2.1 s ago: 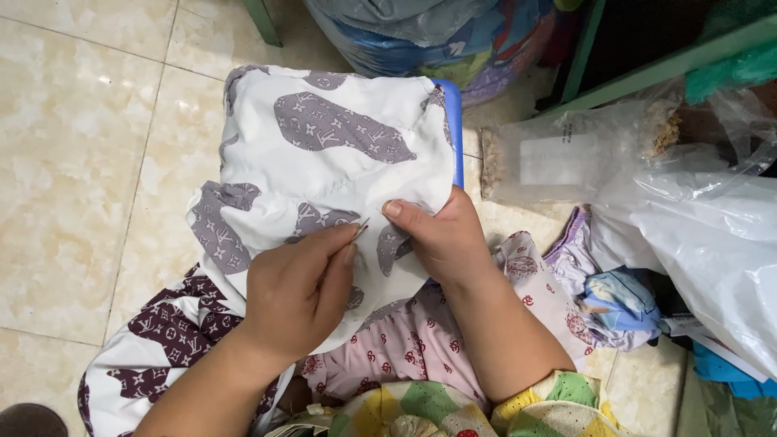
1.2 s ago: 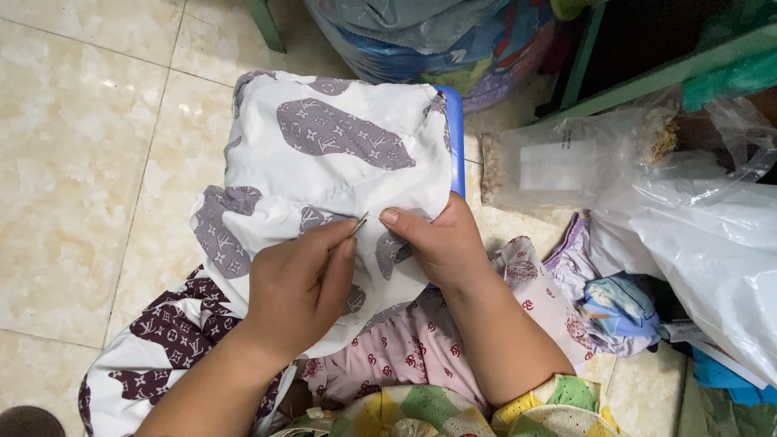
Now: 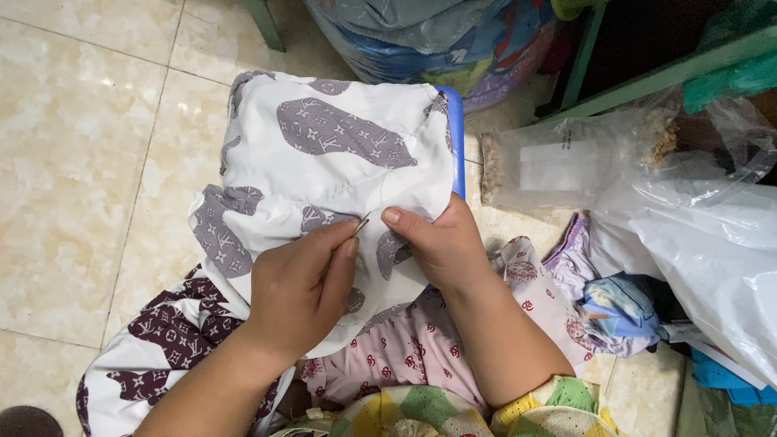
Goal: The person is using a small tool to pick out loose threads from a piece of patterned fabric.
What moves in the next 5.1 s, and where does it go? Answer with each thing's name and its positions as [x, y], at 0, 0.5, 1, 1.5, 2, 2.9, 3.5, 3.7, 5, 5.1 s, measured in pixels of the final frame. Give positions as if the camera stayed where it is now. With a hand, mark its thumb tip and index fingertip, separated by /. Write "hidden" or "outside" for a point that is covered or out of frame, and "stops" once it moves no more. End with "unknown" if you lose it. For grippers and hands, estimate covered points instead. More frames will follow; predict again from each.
white fabric with purple monogram patches: [324, 192] [321, 196] [320, 209] [317, 198] [323, 186] [328, 189] stops
seam ripper with cream handle: [357, 229] [360, 245] [364, 261] [335, 236] [312, 216] [339, 226] [361, 233] stops
left hand: [346, 239]/[360, 225] [353, 253]/[358, 231] [364, 280]/[363, 261] [375, 328]/[392, 303] [331, 216]/[339, 215] [351, 259]/[355, 220] [351, 258]/[355, 232] stops
right hand: [387, 221]/[391, 188] [385, 226]/[381, 209] [375, 240]/[366, 220] [366, 230]/[357, 214] [356, 231]/[357, 214] [407, 225]/[408, 182] [402, 229]/[402, 201] stops

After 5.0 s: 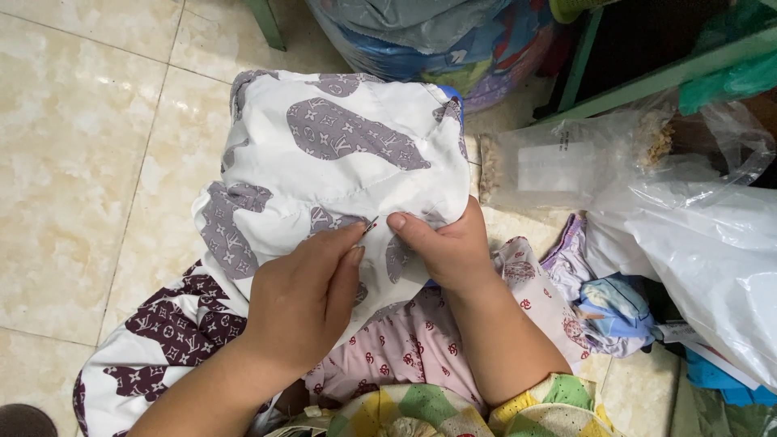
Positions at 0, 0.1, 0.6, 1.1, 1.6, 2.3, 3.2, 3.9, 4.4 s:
seam ripper with cream handle: [365, 229] [365, 227] [365, 225] [368, 226] [367, 228] [369, 225] [344, 238] [316, 256] [234, 319]
left hand: [354, 254]/[357, 228] [354, 253]/[358, 227] [354, 250]/[355, 224] [356, 247]/[362, 224] [353, 252]/[359, 229] [359, 248]/[363, 222] [356, 236]/[355, 219] [343, 255]/[345, 255] [271, 336]/[261, 348]
right hand: [400, 223]/[401, 202] [401, 224]/[401, 205] [400, 224]/[401, 199] [400, 226]/[401, 198] [397, 223]/[401, 196] [396, 227]/[396, 197] [380, 236]/[373, 210] [375, 240]/[365, 217] [392, 213]/[387, 212]

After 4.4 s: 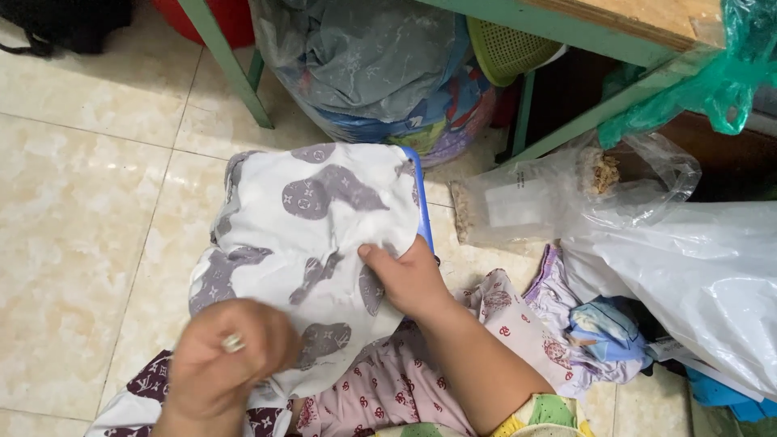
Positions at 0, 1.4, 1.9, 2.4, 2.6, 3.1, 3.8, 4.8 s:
seam ripper with cream handle: [233, 342] [262, 239] [246, 242] [226, 241] [208, 242] [333, 275] [342, 269] [343, 270]
left hand: [262, 356]/[254, 366] [276, 239]/[272, 235] [260, 236]/[264, 238] [247, 232]/[247, 236] [237, 227]/[218, 247] [336, 283]/[335, 263] stops
right hand: [371, 254]/[367, 253] [362, 255]/[365, 247] [357, 263]/[359, 251] [364, 261]/[368, 247] [379, 259]/[376, 226] [388, 254]/[384, 226] [377, 257]/[371, 218] [375, 257]/[372, 221]

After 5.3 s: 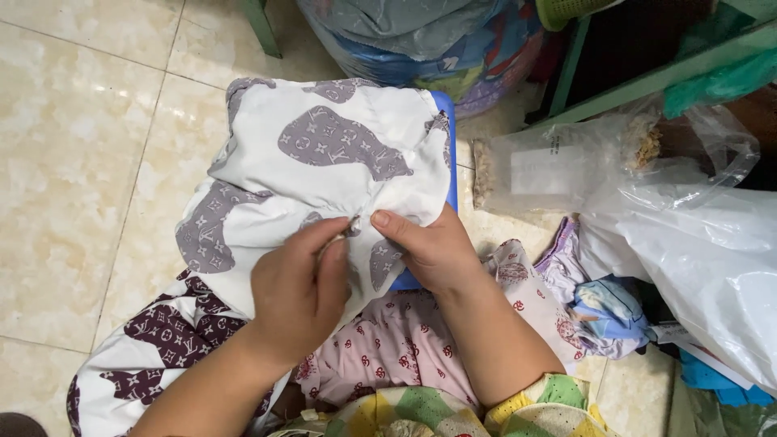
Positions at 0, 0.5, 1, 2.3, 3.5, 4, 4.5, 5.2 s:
white fabric with purple monogram patches: [316, 192] [315, 206] [315, 218] [327, 196] [322, 196] [314, 200] [324, 191] [336, 188]
seam ripper with cream handle: [344, 234] hidden hidden [285, 232] [208, 236] [317, 251] [223, 237] [207, 204]
left hand: [337, 245]/[347, 218] [348, 262]/[357, 234] [334, 271]/[341, 255] [299, 216]/[304, 207] [263, 228]/[266, 233] [351, 244]/[349, 241] [267, 235]/[265, 231] [240, 186]/[242, 194]
right hand: [379, 218]/[377, 189] [365, 234]/[359, 216] [355, 248]/[348, 232] [393, 222]/[395, 199] [383, 225]/[384, 198] [384, 241]/[380, 215] [401, 215]/[399, 183] [410, 216]/[411, 171]

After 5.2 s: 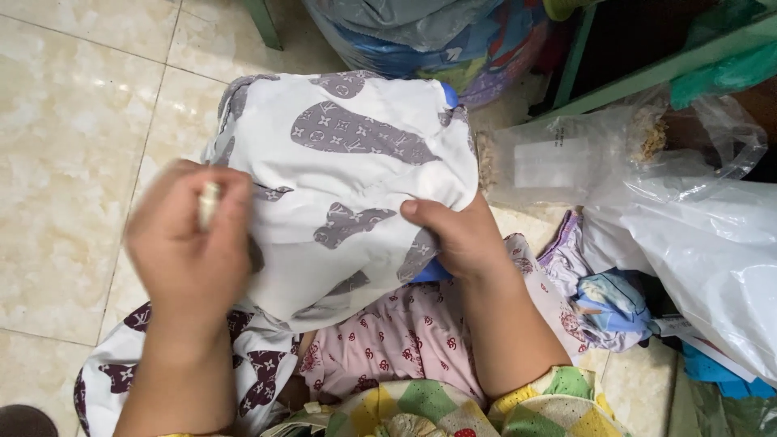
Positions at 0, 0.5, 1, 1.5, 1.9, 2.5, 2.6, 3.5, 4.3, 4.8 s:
white fabric with purple monogram patches: [339, 185] [325, 180] [325, 186] [323, 189] [322, 189] [325, 190] stops
seam ripper with cream handle: [209, 200] [317, 233] [338, 232] stops
left hand: [243, 182]/[245, 190] [342, 239]/[333, 197] [330, 245]/[331, 233] stops
right hand: [414, 213]/[414, 168] [386, 218]/[379, 186] [388, 225]/[386, 174] [388, 227]/[387, 187] [387, 229]/[383, 189] [393, 229]/[387, 182] stops

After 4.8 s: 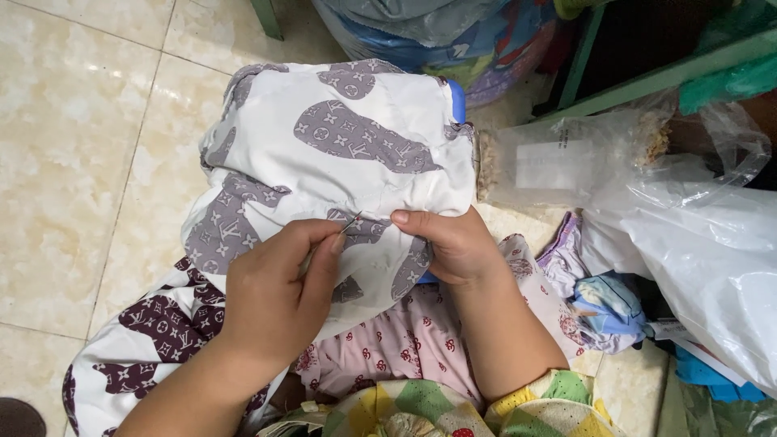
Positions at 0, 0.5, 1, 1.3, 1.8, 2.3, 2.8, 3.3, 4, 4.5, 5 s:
seam ripper with cream handle: [346, 226] [343, 222] [309, 195] [300, 204] [362, 238] [363, 234] [362, 232] [360, 233] [349, 242] [355, 231] [352, 237]
left hand: [332, 244]/[339, 229] [332, 238]/[336, 224] [321, 195]/[323, 191] [318, 203]/[322, 190] [351, 255]/[353, 231] [353, 252]/[356, 231] [349, 252]/[353, 229] stops
right hand: [401, 226]/[392, 176] [398, 228]/[392, 176] [388, 221]/[390, 177] [396, 218]/[392, 175] [413, 237]/[414, 175] stops

